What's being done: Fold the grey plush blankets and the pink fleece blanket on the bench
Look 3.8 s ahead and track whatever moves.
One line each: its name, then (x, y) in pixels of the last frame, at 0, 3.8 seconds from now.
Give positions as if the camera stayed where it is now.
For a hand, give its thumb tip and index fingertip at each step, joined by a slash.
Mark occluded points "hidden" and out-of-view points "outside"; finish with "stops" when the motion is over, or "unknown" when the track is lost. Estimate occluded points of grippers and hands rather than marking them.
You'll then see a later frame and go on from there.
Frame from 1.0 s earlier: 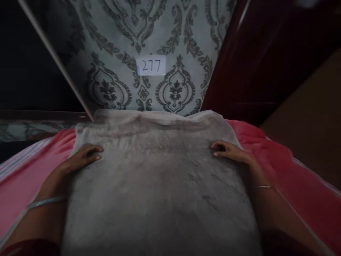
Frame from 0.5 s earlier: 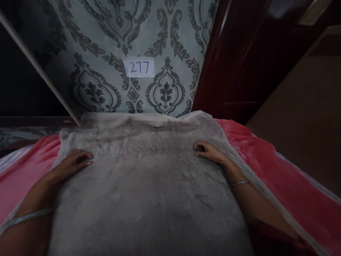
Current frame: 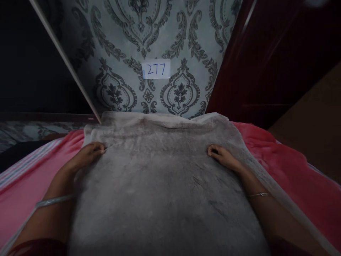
grey plush blanket: (160, 178) (165, 201)
left hand: (108, 150)/(105, 152) (78, 154)/(80, 154)
right hand: (209, 154)/(210, 156) (243, 160)/(243, 161)

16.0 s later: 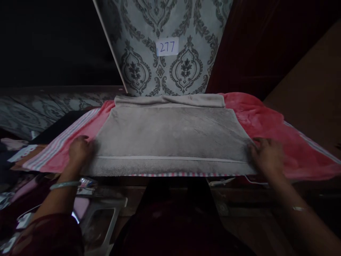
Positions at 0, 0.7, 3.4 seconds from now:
left hand: (97, 140)/(94, 140) (140, 153)/(146, 151) (155, 127)/(157, 123)
right hand: (243, 142)/(246, 141) (200, 155)/(193, 152) (221, 133)/(219, 124)

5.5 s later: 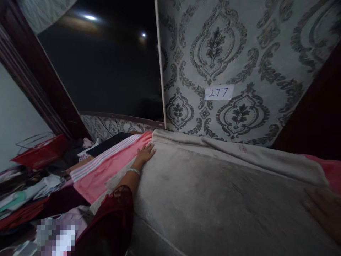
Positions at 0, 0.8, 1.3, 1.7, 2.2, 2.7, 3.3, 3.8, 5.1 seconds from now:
left hand: (155, 150)/(154, 146) (131, 179)/(136, 167) (169, 218)/(178, 199) (206, 220)/(212, 198) outside outside/(263, 240) outside (186, 209)/(189, 185) (122, 190)/(125, 180)

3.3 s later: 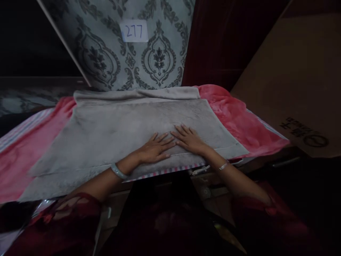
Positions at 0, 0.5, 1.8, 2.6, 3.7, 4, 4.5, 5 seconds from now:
grey plush blanket: (143, 129) (143, 129) (143, 129) (110, 135) (90, 124) stops
left hand: (170, 156)/(178, 143) (132, 140)/(132, 127) (59, 169)/(58, 162) (43, 169)/(47, 170) (85, 139)/(81, 130) (88, 138)/(83, 131) (88, 136)/(82, 130) (86, 134)/(82, 128)
right hand: (175, 141)/(170, 132) (170, 136)/(164, 129) (116, 173)/(106, 168) (76, 173)/(65, 169) (83, 131)/(79, 125) (88, 127)/(83, 123) (96, 131)/(94, 125) (154, 131)/(150, 124)

